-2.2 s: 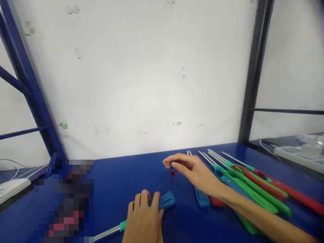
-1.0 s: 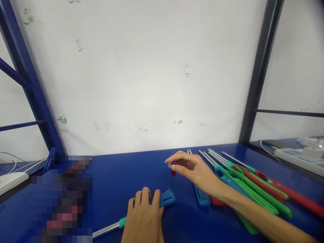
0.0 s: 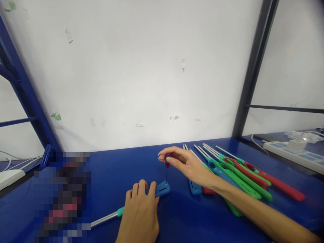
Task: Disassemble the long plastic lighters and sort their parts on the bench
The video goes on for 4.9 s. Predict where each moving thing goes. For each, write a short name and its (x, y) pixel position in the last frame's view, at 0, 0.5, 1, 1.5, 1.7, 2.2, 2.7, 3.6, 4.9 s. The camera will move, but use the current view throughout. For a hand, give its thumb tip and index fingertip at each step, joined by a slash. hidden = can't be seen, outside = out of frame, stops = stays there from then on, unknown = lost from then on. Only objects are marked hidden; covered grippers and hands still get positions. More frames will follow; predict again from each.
left hand: (150, 195)/(156, 186) (151, 194)/(155, 185) (152, 193)/(155, 184) (152, 193)/(156, 185) (153, 194)/(157, 186) (154, 195)/(158, 187) (154, 195)/(158, 186) (155, 194)/(158, 187) (153, 197)/(152, 180)
right hand: (165, 159)/(159, 157) (165, 161)/(161, 159) (165, 162)/(162, 158) (166, 160)/(159, 153) (166, 161)/(163, 157) (167, 161)/(163, 157) (167, 161)/(162, 156) (166, 161)/(158, 150) (163, 178)/(168, 179)

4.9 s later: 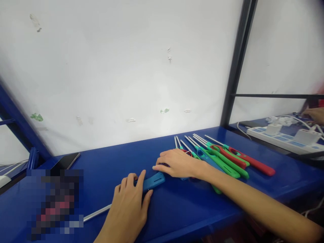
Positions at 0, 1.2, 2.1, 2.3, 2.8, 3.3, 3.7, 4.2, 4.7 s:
long blue plastic lighter: (148, 184) (148, 170) (155, 161) (154, 161) (150, 167) (149, 172) (149, 177) (150, 182) (153, 185)
blue lighter casing half: hidden hidden hidden hidden hidden hidden (149, 174) (150, 178) (151, 160)
left hand: (145, 187)/(144, 172) (131, 181)/(132, 185) (134, 182)/(130, 198) (129, 179)/(133, 173) (132, 175)/(139, 173) (136, 177)/(137, 183) (135, 178)/(134, 182) (131, 185)/(139, 174) (133, 181)/(133, 160)
right hand: (153, 169)/(159, 170) (160, 172)/(165, 168) (163, 163)/(164, 158) (160, 169)/(161, 158) (156, 170)/(156, 162) (157, 175)/(157, 166) (153, 177)/(155, 172) (156, 184)/(156, 176) (155, 162)/(156, 158)

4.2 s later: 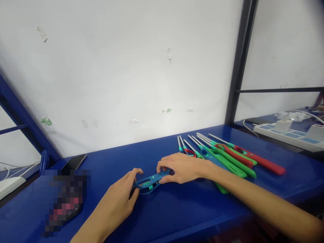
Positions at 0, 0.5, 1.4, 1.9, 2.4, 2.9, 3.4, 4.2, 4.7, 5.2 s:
long blue plastic lighter: (153, 182) (156, 185) (157, 186) (155, 187) (155, 187) (155, 187) (155, 187) (155, 187) (153, 191) (154, 192)
blue lighter casing half: (153, 178) (154, 161) stops
green lighter trigger: hidden (149, 187) (149, 187) (144, 181) (136, 176) hidden hidden hidden hidden hidden
clear lighter fuel tank: hidden (165, 178) (163, 179) (161, 179) (157, 176) (156, 173) stops
metal nozzle tube with green collar: hidden hidden (97, 211) (92, 207) (96, 208) (102, 205) (102, 205) (98, 208) stops
left hand: (135, 185)/(143, 175) (137, 181)/(137, 160) (139, 185)/(141, 191) (134, 179)/(134, 185) (136, 175)/(138, 171) (139, 178)/(144, 183) (146, 178)/(147, 175) (137, 178)/(139, 182) (142, 189)/(145, 193) (146, 190)/(151, 194)
right hand: (160, 184)/(159, 176) (158, 162)/(159, 158) (163, 180)/(160, 175) (163, 180)/(162, 181) (160, 180)/(160, 177) (163, 167)/(160, 171) (162, 168)/(157, 172) (161, 170)/(158, 172) (157, 195)/(160, 188) (159, 198)/(160, 189)

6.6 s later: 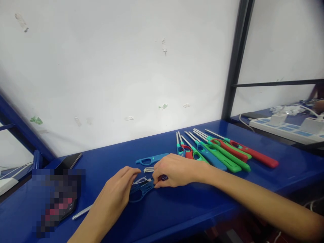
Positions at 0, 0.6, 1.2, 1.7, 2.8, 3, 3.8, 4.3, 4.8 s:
long blue plastic lighter: (145, 189) (146, 187) (146, 187) (149, 186) (150, 184) (149, 184) (147, 182) stops
metal nozzle tube with green collar: (90, 209) (111, 196) (118, 181) (98, 194) stops
long blue plastic lighter: (180, 151) (181, 162) (179, 167) (183, 165) (186, 166) (185, 169) (177, 190) (154, 200) (159, 198)
left hand: (134, 174)/(140, 174) (114, 192)/(118, 192) (121, 179)/(125, 179) (134, 190)/(135, 195) (134, 190)/(145, 173) (134, 191)/(141, 171) (139, 190)/(151, 181) (123, 221)/(128, 221) (135, 218)/(135, 220)
right hand: (157, 188)/(161, 187) (176, 148)/(179, 144) (170, 154)/(177, 150) (174, 154)/(175, 147) (173, 154)/(175, 148) unknown

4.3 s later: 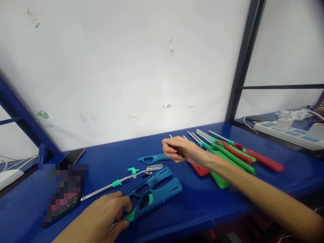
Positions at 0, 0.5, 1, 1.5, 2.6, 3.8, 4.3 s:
long blue plastic lighter: (156, 198) (161, 196) (158, 191) (157, 191) (157, 191) (162, 193) (163, 194)
left hand: (125, 216)/(130, 217) (138, 214)/(137, 216) (137, 209)/(137, 210) (136, 208)/(137, 209) (135, 210)/(136, 209) (141, 214)/(137, 216) (141, 212)/(141, 215)
right hand: (162, 140)/(176, 153) (169, 143)/(184, 152) (172, 142)/(186, 152) (172, 140)/(186, 151) (172, 139)/(186, 151) (176, 154)/(173, 162) (173, 159)/(169, 158)

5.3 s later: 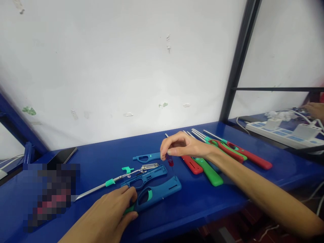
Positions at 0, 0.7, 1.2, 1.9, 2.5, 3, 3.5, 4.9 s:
left hand: (134, 211)/(134, 213) (131, 214)/(129, 216) (133, 213)/(128, 216) (133, 212)/(130, 214) (133, 211)/(128, 215) (133, 211)/(129, 214) (132, 212)/(129, 215) (133, 211)/(131, 213)
right hand: (169, 157)/(163, 157) (166, 156)/(160, 155) (166, 155)/(162, 157) (165, 151)/(158, 153) (166, 161)/(165, 157) (164, 156)/(160, 153) (164, 154)/(162, 152) (166, 157)/(165, 154)

